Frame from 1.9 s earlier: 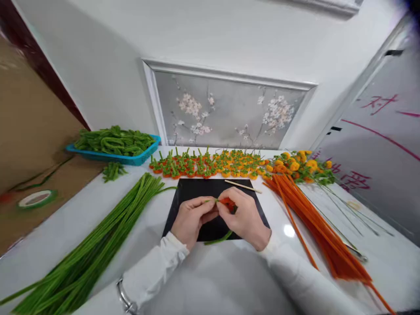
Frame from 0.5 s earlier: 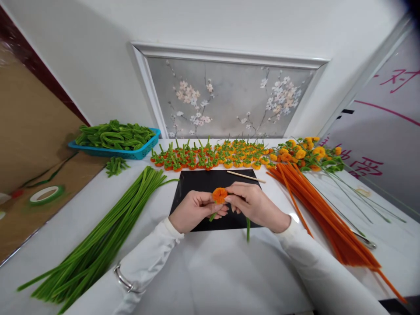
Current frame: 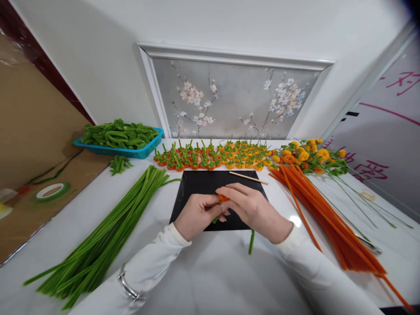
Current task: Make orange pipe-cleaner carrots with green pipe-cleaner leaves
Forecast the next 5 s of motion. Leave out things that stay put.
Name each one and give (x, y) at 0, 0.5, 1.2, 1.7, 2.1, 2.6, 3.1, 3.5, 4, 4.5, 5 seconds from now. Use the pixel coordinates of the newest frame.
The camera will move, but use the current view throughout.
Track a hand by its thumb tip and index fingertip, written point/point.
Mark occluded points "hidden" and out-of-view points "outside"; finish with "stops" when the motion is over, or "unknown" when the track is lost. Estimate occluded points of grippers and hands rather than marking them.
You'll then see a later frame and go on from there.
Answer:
orange pipe-cleaner carrot with green stem: (223, 199) (220, 200) (223, 203) (223, 199) (224, 202) (225, 201) (224, 205) (221, 202) (216, 196) (216, 201) (214, 202)
left hand: (230, 206)/(229, 215) (221, 204)/(218, 215) (224, 201)/(223, 197) (223, 205)/(227, 189) (225, 208)/(229, 195) (226, 208)/(229, 189) (226, 206)/(225, 202) (224, 204)/(221, 197) (214, 203)/(216, 186) (217, 212)/(220, 192) (215, 211)/(216, 196)
right hand: (227, 201)/(215, 196) (220, 204)/(214, 200) (222, 208)/(212, 197) (235, 195)/(230, 196) (233, 196)/(230, 199) (236, 194)/(228, 197) (235, 195)/(228, 200) (234, 198)/(224, 203) (228, 202)/(217, 200) (231, 210)/(219, 212) (232, 204)/(218, 204)

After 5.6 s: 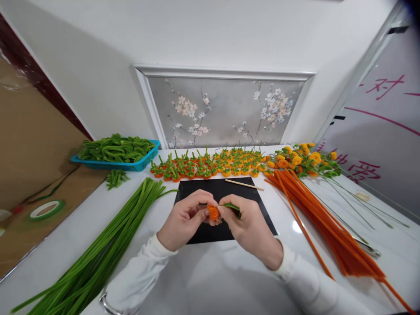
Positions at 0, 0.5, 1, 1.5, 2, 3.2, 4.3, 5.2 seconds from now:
left hand: (212, 211)/(217, 209) (216, 211)/(218, 202) (213, 220)/(221, 218) (213, 213)/(213, 197) (214, 217)/(214, 212) (210, 212)/(218, 211) (214, 209)/(221, 207) (214, 212)/(217, 208)
right hand: (220, 207)/(217, 216) (223, 206)/(223, 207) (219, 218)/(221, 222) (219, 213)/(218, 210) (216, 217)/(217, 216) (219, 210)/(214, 213) (225, 208)/(219, 205) (221, 209)/(218, 208)

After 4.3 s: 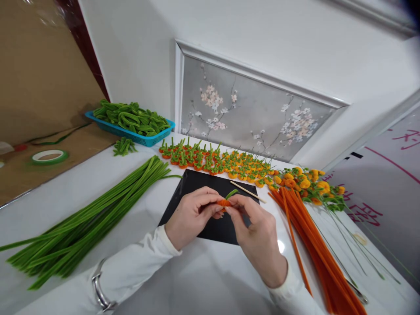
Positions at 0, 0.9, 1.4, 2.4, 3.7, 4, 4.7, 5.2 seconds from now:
left hand: (223, 205)/(230, 206) (222, 208)/(226, 205) (222, 206)/(227, 204) (218, 209)/(226, 211) (224, 206)/(228, 209) (224, 207)/(227, 206) (224, 197)/(227, 203) (222, 200)/(217, 199)
right hand: (234, 208)/(228, 203) (230, 208)/(226, 205) (231, 207)/(226, 207) (231, 211)/(225, 208) (235, 207)/(225, 205) (231, 206)/(228, 204) (230, 199)/(227, 201) (231, 203)/(228, 199)

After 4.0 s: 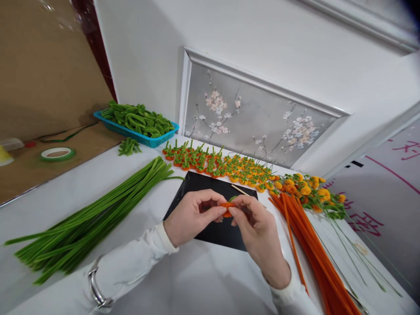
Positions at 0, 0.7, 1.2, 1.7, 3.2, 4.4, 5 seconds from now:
left hand: (227, 209)/(230, 208) (227, 199)/(230, 205) (225, 202)/(220, 201) (227, 203)/(220, 204) (227, 202)/(222, 199) (223, 198)/(227, 196) (227, 205)/(225, 198)

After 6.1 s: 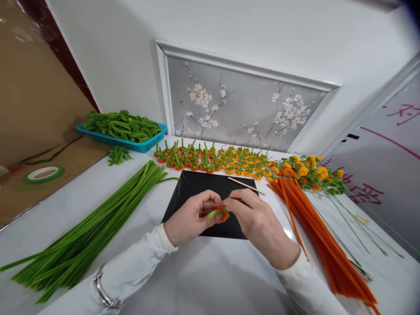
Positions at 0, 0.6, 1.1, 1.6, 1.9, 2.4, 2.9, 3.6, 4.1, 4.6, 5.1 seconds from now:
orange pipe-cleaner carrot with green stem: (221, 214) (219, 208) (218, 211) (221, 219) (219, 227) (216, 213) (215, 224) (219, 208) (218, 206) (217, 208) (215, 213)
left hand: (226, 215)/(222, 208) (219, 208)/(223, 205) (216, 210)/(225, 207) (219, 219)/(224, 204) (220, 227)/(225, 207) (211, 213)/(225, 197) (215, 219)/(225, 201) (215, 212)/(227, 208) (215, 202)/(218, 202) (217, 205)/(220, 206) (220, 203)/(218, 209)
right hand: (232, 206)/(223, 206) (230, 207)/(227, 214) (223, 205)/(221, 211) (226, 211)/(219, 216) (226, 215)/(218, 226) (221, 211)/(225, 225) (221, 216)/(222, 220) (224, 215)/(225, 213) (221, 214)/(220, 209) (223, 207)/(221, 205) (225, 211)/(221, 214)

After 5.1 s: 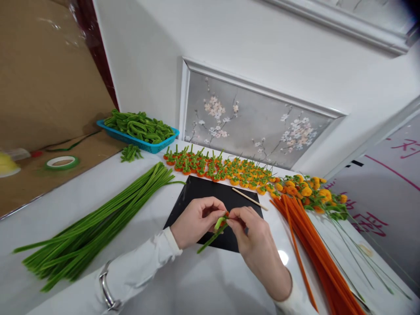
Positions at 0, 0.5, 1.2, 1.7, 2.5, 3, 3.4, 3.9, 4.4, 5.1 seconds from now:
orange pipe-cleaner carrot with green stem: (223, 220) (218, 230) (221, 223) (226, 214) (223, 212) (225, 211) (223, 213) (223, 221) (224, 212) (225, 219)
left hand: (229, 211)/(226, 217) (233, 222)/(222, 223) (225, 210)/(223, 216) (224, 198)/(225, 210) (226, 205)/(220, 209) (225, 206)/(220, 211) (225, 208)/(221, 213) (229, 212)/(220, 217) (222, 209)/(220, 214) (225, 211)/(222, 217)
right hand: (233, 220)/(228, 223) (229, 231)/(220, 231) (232, 219)/(228, 230) (237, 213)/(234, 218) (229, 221)/(232, 218) (232, 211)/(231, 211) (226, 217)/(227, 219) (232, 218)/(225, 224) (236, 211)/(232, 221) (234, 217)/(229, 220)

